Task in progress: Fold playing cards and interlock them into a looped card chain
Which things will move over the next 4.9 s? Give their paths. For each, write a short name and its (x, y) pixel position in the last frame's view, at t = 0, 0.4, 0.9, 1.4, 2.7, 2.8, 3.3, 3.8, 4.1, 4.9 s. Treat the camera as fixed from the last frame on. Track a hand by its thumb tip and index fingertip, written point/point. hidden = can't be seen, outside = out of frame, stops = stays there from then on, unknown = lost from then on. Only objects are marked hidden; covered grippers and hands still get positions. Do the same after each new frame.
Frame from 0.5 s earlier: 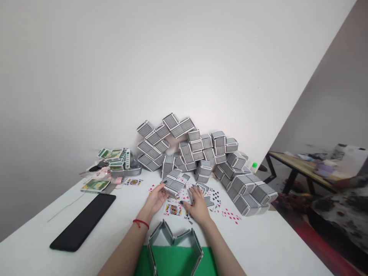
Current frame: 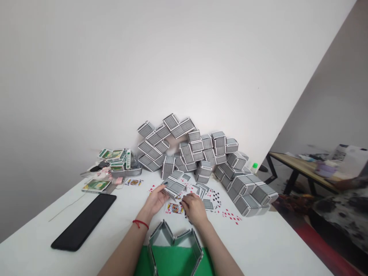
interlocked folded card strip: (175, 186) (171, 185) (171, 184) (169, 184) (168, 185) (169, 186) (169, 185) (169, 186) (170, 186) (173, 197)
gray-backed playing card: (175, 208) (173, 207) (174, 202) (172, 201) (187, 197) (186, 198) (186, 198) (190, 196) (187, 200) (189, 205)
left hand: (166, 187)/(166, 185) (163, 186)/(163, 183) (163, 186)/(163, 183) (161, 185)/(161, 182) (161, 186)/(160, 183) (162, 186)/(160, 183) (164, 187)/(161, 184) (163, 186)/(161, 183) (164, 186)/(162, 184) (169, 201)/(172, 197)
right hand: (182, 202)/(180, 203) (172, 215)/(172, 207) (173, 212)/(175, 199) (179, 206)/(176, 206) (193, 193)/(193, 199) (192, 193)/(193, 198) (193, 194)/(194, 199) (198, 193)/(198, 197) (194, 194)/(195, 200) (191, 195)/(193, 203)

